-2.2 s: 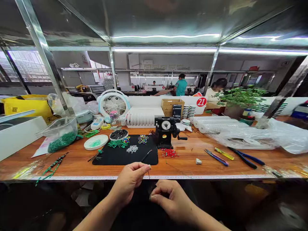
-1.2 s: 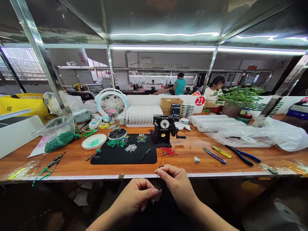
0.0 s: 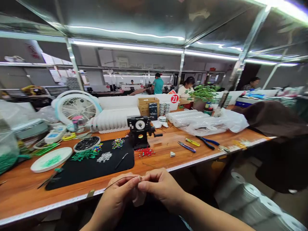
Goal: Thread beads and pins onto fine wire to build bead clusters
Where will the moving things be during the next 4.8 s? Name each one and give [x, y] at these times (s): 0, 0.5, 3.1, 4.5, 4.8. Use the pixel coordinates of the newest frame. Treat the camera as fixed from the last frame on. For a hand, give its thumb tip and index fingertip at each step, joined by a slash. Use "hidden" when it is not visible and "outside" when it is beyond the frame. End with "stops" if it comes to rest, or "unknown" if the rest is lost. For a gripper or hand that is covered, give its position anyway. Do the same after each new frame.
thin dark wire: [135, 177] [143, 157] [155, 149] [140, 175] [138, 176]
left hand: [139, 178]/[142, 183] [156, 156]/[154, 156] [167, 148]/[166, 151] [143, 188]/[140, 200] [142, 192]/[137, 203]
right hand: [140, 184]/[141, 193] [189, 137]/[189, 136] [187, 137]/[186, 138] [137, 172]/[138, 178] [135, 174]/[137, 180]

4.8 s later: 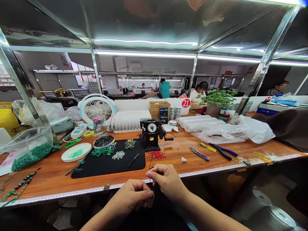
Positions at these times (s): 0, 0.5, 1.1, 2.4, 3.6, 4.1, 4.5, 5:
thin dark wire: [150, 175] [148, 173] [143, 171] [141, 184] [142, 183] [142, 183] [142, 183] [140, 178]
left hand: [155, 190]/[149, 201] [152, 188]/[147, 200] [138, 170]/[143, 170] [137, 177]/[137, 188] [138, 177]/[142, 179] [139, 177]/[140, 182] [139, 178]/[142, 181] [145, 181]/[141, 198]
right hand: [148, 172]/[149, 179] [146, 170]/[147, 176] [143, 179]/[146, 181] [145, 189]/[141, 195] [145, 189]/[141, 195] [145, 189]/[140, 196] [145, 189]/[142, 196] [146, 184]/[150, 195]

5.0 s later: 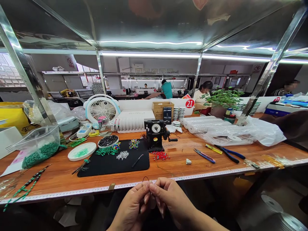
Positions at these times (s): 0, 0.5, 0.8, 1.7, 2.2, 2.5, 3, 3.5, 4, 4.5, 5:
thin dark wire: [146, 179] [154, 176] [150, 187] [147, 190] [143, 189] [143, 189] [139, 187] [139, 186] [139, 186] [157, 185] [167, 182]
left hand: [151, 182]/[147, 199] [159, 180]/[157, 190] [153, 189]/[149, 207] [149, 191]/[148, 207] [147, 192]/[147, 208] [147, 194]/[146, 211] [142, 192]/[143, 203] [142, 192]/[142, 201] [142, 192]/[142, 199] unknown
right hand: [152, 185]/[156, 196] [155, 183]/[158, 194] [154, 195]/[156, 205] [151, 200]/[154, 209] [151, 201]/[154, 209] [147, 198]/[154, 207] [144, 209]/[151, 212] [147, 213]/[154, 214] [149, 213]/[155, 213] [151, 201]/[154, 203] [165, 195]/[169, 200]

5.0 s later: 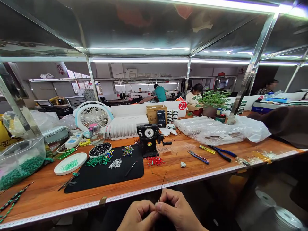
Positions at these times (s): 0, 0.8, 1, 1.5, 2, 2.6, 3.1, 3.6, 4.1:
thin dark wire: [161, 190] [176, 183] [176, 183] [175, 184] [175, 181] [157, 174] [151, 177] [148, 178] [146, 177]
small red bead pin: hidden hidden hidden hidden [164, 157] [148, 184] [141, 183] [143, 188] [142, 183]
left hand: [162, 206]/[160, 216] [159, 157]/[159, 160] [158, 156]/[158, 160] [164, 160]/[164, 163] [164, 159]/[165, 162] [149, 182]/[147, 181] [141, 179]/[141, 183] [144, 186]/[140, 182] [143, 183]/[144, 193]
right hand: [158, 205]/[163, 209] [171, 195]/[177, 201] [171, 196]/[176, 201] [171, 197]/[177, 202] [170, 190]/[175, 197] [155, 185]/[157, 189] [148, 189]/[151, 193] [143, 186]/[146, 191] [143, 179]/[147, 186]

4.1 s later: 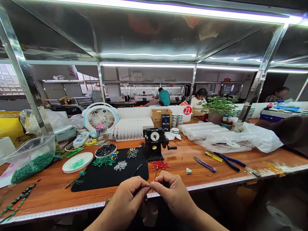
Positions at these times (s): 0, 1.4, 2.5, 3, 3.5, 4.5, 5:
thin dark wire: [154, 180] [155, 170] hidden hidden [149, 173] [154, 171] [150, 171]
left hand: [150, 186]/[151, 197] [149, 178]/[151, 183] unknown
right hand: [151, 182]/[154, 189] [148, 172]/[147, 180] unknown

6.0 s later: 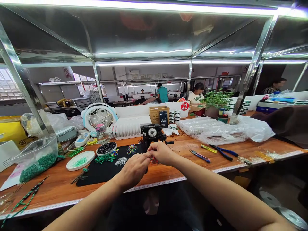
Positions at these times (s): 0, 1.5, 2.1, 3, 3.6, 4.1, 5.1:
thin dark wire: [148, 156] [143, 160] [142, 164] [141, 163] [144, 159] [140, 158] [145, 160]
left hand: [148, 166]/[154, 166] [141, 164]/[145, 166] [140, 161]/[140, 165] [139, 160]/[140, 164] [141, 162]/[144, 165] [140, 163]/[144, 166] [142, 162]/[146, 165]
right hand: [150, 152]/[149, 156] [145, 158]/[142, 162] [141, 169]/[142, 172] [140, 168]/[141, 170] [146, 152]/[145, 153] [145, 163]/[139, 164] [147, 163]/[146, 165]

